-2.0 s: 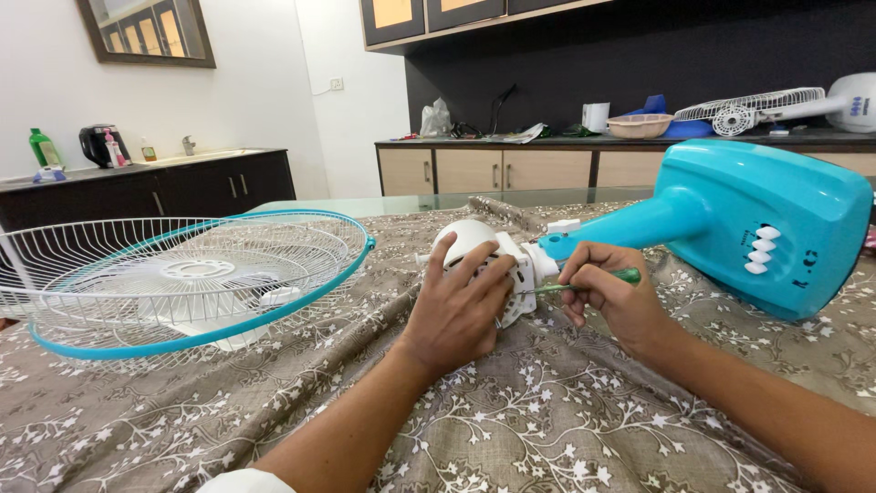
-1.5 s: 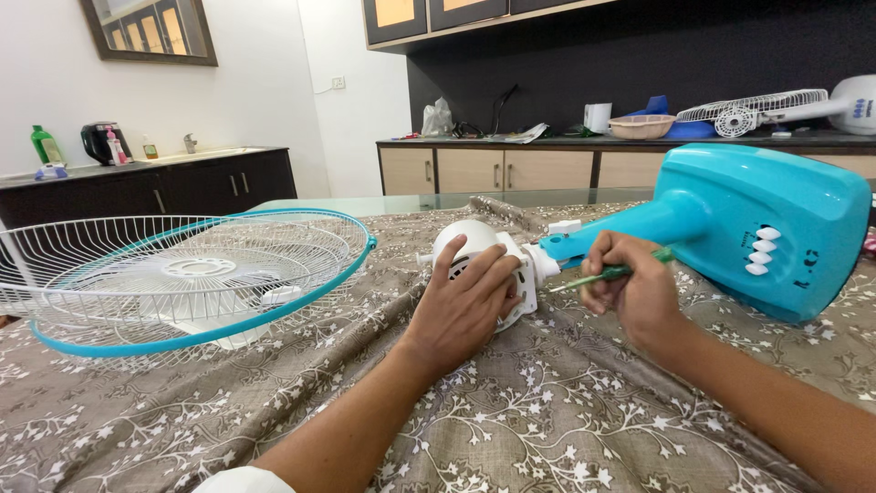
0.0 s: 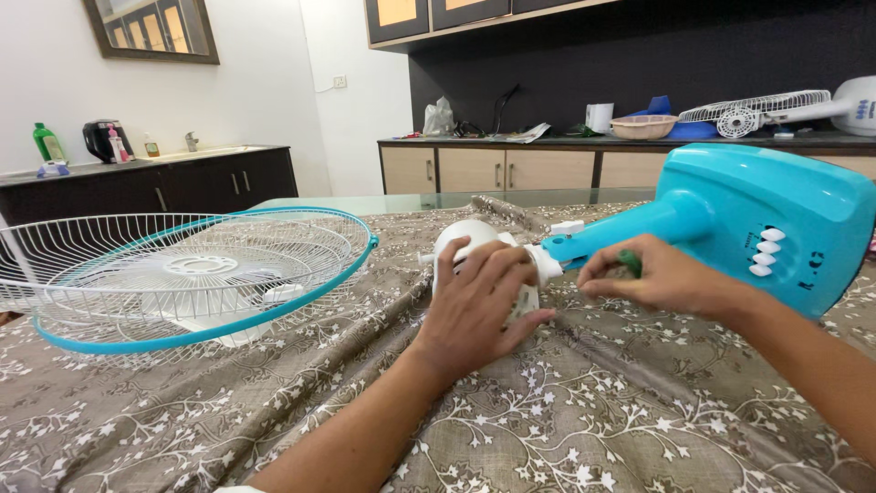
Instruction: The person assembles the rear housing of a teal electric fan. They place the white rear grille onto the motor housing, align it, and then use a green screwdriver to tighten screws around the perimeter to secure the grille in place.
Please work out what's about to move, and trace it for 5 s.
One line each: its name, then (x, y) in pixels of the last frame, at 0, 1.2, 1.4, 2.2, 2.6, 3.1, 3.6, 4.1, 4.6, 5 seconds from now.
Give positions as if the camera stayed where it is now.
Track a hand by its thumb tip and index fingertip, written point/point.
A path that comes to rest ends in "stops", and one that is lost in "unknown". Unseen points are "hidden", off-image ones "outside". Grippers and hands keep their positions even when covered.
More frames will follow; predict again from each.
green screwdriver: (624, 260) (684, 273) (675, 267) (633, 287) (634, 288) (609, 281) (598, 291) (607, 277) (552, 288) (539, 294)
left hand: (552, 315)/(527, 277) (493, 306)/(455, 224) (499, 301)/(464, 226) (488, 310)/(455, 235) (449, 293)/(444, 265) (466, 292)/(463, 293) (519, 304)/(523, 284) (524, 219)/(520, 205) (519, 201)/(507, 215) (519, 210)/(516, 215)
right hand: (592, 293)/(587, 290) (668, 285)/(666, 275) (661, 276)/(658, 271) (618, 312)/(613, 303) (616, 312)/(619, 303) (574, 299)/(571, 287) (568, 306)/(560, 297) (577, 286)/(575, 278) (530, 288)/(520, 240) (550, 303)/(513, 234)

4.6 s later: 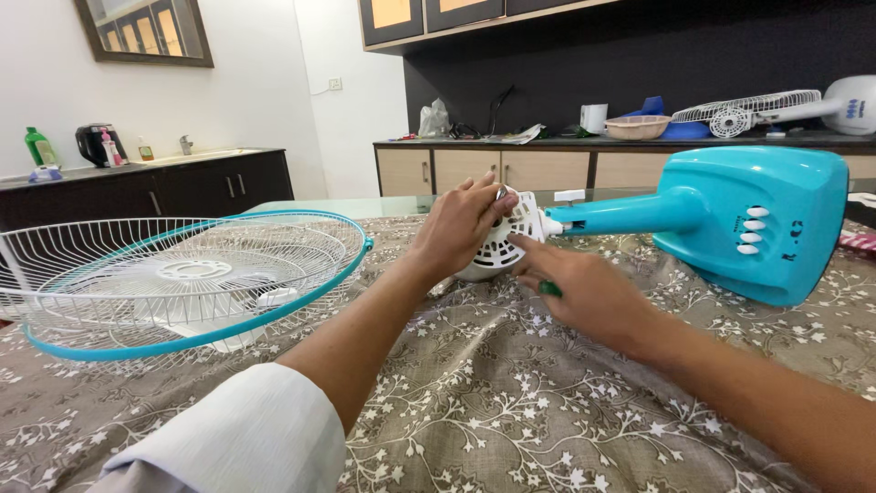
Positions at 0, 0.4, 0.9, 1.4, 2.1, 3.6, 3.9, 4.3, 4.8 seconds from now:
green screwdriver: (547, 286) (534, 292) (536, 288) (532, 253) (512, 251) (532, 250) (531, 248) (530, 244) (534, 240)
right hand: (525, 286)/(515, 238) (546, 302)/(508, 233) (521, 282)/(509, 235) (509, 252)/(509, 242) (500, 252)/(499, 247) (496, 253)/(501, 239) (493, 246)/(501, 241) (490, 242)/(500, 234) (493, 246)/(499, 232)

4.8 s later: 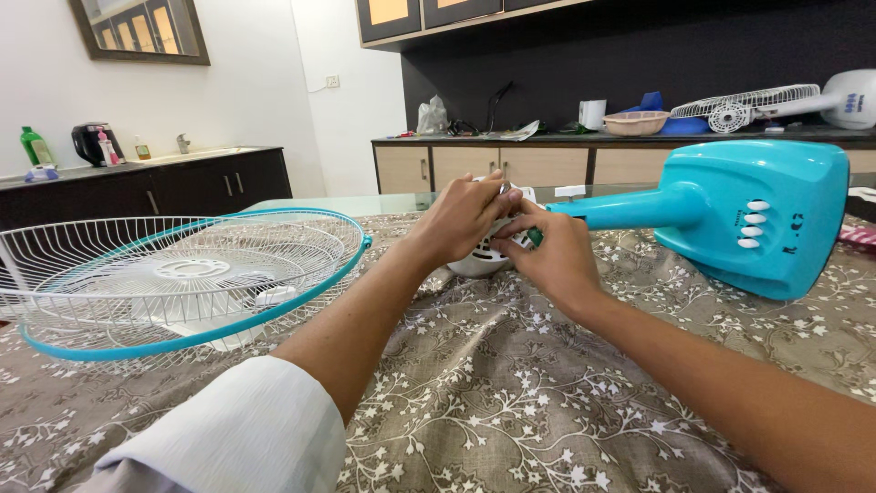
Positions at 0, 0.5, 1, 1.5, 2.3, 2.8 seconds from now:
green screwdriver: (532, 237) (518, 240) (556, 227) (541, 217) (518, 200) (516, 199)
right hand: (492, 243)/(498, 229) (494, 241)/(488, 233) (525, 211)/(523, 207) (528, 206)/(519, 198) (521, 191)/(519, 188) (520, 191)/(518, 186)

